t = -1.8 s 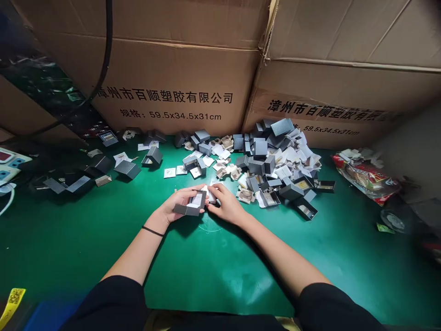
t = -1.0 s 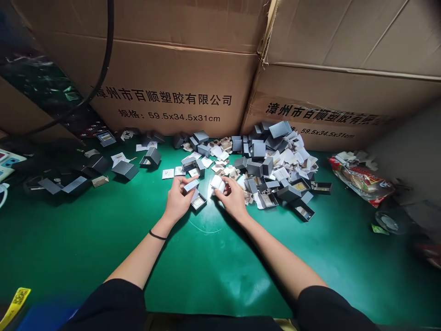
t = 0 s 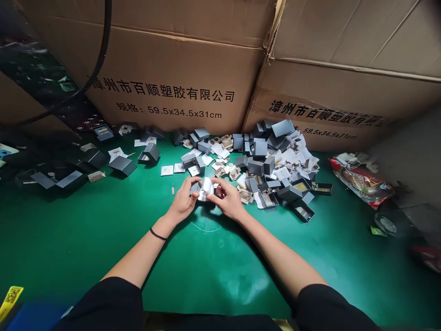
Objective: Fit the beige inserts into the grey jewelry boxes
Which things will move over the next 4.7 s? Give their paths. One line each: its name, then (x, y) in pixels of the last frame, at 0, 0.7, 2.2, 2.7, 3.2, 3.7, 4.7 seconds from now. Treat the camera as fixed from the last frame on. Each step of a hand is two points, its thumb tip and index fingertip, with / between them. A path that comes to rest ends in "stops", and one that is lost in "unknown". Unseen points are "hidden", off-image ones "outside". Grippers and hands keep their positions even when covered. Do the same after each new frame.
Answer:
pale padded insert: (207, 187) (204, 192) (206, 193) (203, 195) (205, 196) (207, 193) hidden
right hand: (207, 195)/(208, 183) (203, 201)/(203, 188) (206, 206)/(203, 196) (207, 205)/(204, 194) (208, 201)/(206, 199) (201, 199)/(202, 191) (204, 204)/(202, 201)

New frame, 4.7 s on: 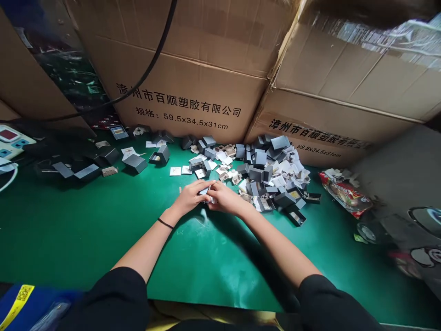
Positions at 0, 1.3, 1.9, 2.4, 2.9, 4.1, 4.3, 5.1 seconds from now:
grey hinged jewelry box: (205, 193) (206, 195) (201, 190) (204, 191) (206, 191) (209, 187) (208, 183) (209, 186)
pale padded insert: hidden (211, 201) (212, 200) (213, 199) (216, 198) (217, 194) (216, 188) hidden
left hand: (212, 193)/(215, 183) (212, 199)/(213, 179) (211, 189)/(210, 179) (216, 187)/(214, 182) (218, 191)/(214, 182) (216, 194)/(213, 179) (214, 190)/(208, 174) (211, 193)/(215, 176)
right hand: (210, 202)/(208, 200) (205, 197)/(207, 196) (206, 195)/(208, 194) (219, 190)/(217, 192) (218, 190)/(217, 193) (220, 186)/(218, 188) (222, 184)/(221, 186) unknown

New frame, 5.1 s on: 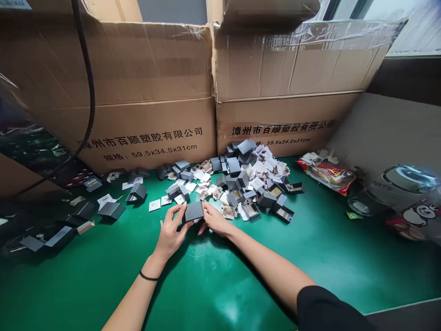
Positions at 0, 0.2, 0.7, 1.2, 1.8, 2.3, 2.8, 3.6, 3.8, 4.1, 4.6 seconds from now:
grey hinged jewelry box: (194, 211) (197, 214) (259, 161) (244, 175) (226, 190) stops
grey hinged jewelry box: (111, 211) (111, 211) (111, 211) (111, 211) (106, 214) (135, 204) (182, 212) (183, 219) (182, 215) (182, 215) (176, 221)
left hand: (190, 221)/(188, 203) (192, 221)/(193, 204) (248, 170)/(253, 153) (240, 188)/(246, 173) (117, 215)/(109, 205) (127, 207)/(127, 198) (178, 221)/(171, 199) (178, 225)/(178, 203) (182, 224)/(175, 202) (183, 219)/(172, 204) (170, 212)/(184, 222)

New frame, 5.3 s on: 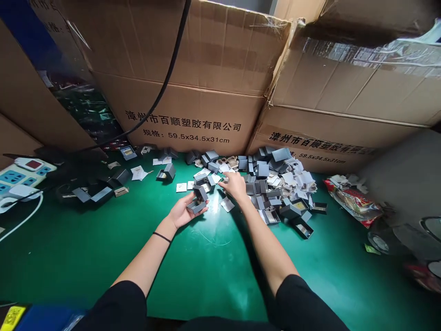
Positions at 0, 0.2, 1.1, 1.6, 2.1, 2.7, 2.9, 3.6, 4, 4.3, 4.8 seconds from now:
grey hinged jewelry box: (198, 200) (198, 200) (212, 199) (213, 198) (212, 196) (213, 196) (212, 195) (191, 187) (206, 193) (209, 195) (212, 197)
flat white square insert: (227, 204) (227, 204) (227, 204) (227, 204) (227, 204) (227, 204) (227, 204) (227, 204) (223, 188) (223, 192) (231, 193)
left hand: (195, 193)/(203, 192) (194, 193)/(203, 192) (210, 192)/(210, 188) (212, 192)/(213, 188) (210, 192)/(213, 187) (211, 194)/(212, 189) (208, 192)/(210, 187) (185, 185)/(189, 181) (199, 189)/(202, 182) (204, 191)/(207, 185) (207, 193)/(210, 186)
right hand: (223, 181)/(223, 176) (227, 179)/(223, 179) (214, 203)/(209, 204) (214, 205)/(210, 207) (213, 200)/(212, 202) (210, 198)/(211, 200) (210, 198)/(210, 197) (210, 189)/(207, 190) (221, 193)/(226, 186) (222, 194)/(225, 189) (229, 193)/(232, 188)

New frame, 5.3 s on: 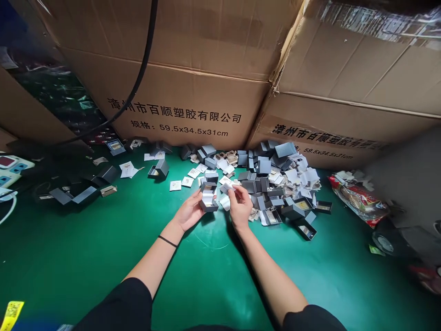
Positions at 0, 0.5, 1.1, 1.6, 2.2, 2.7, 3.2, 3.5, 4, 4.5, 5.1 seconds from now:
grey hinged jewelry box: (209, 198) (213, 204) (215, 200) (212, 199) (209, 198) (194, 194) (204, 206) (203, 209) (199, 199) (207, 207) (208, 207)
pale padded insert: hidden hidden (229, 169) (229, 169) (229, 169) (229, 169) (223, 166) (225, 167) (223, 194) (221, 203) (222, 203)
left hand: (205, 194)/(210, 188) (208, 196)/(212, 192) (209, 195)/(214, 189) (207, 194)/(212, 190) (203, 194)/(206, 185) (183, 186)/(196, 180) (197, 195)/(213, 190) (202, 198)/(213, 201) (192, 189)/(206, 192) (206, 193)/(215, 198) (210, 195)/(215, 199)
right hand: (231, 191)/(232, 188) (223, 193)/(219, 193) (223, 192)/(219, 192) (222, 194)/(215, 189) (218, 201)/(207, 191) (231, 197)/(220, 191) (225, 171)/(229, 163) (230, 173)/(232, 163) (228, 205)/(223, 191) (226, 210)/(222, 196) (227, 212)/(223, 196)

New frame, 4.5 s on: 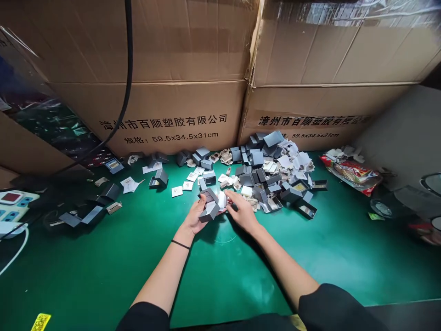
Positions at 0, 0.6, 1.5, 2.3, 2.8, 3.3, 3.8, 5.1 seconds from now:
left hand: (205, 191)/(216, 195) (210, 193)/(216, 196) (212, 195)/(214, 198) (216, 197)/(219, 196) stops
right hand: (228, 205)/(221, 192) (229, 206)/(222, 192) (225, 207)/(222, 195) (227, 204)/(224, 193) (224, 208)/(224, 190) (224, 210)/(222, 194) (224, 210)/(220, 198) (216, 205)/(214, 195)

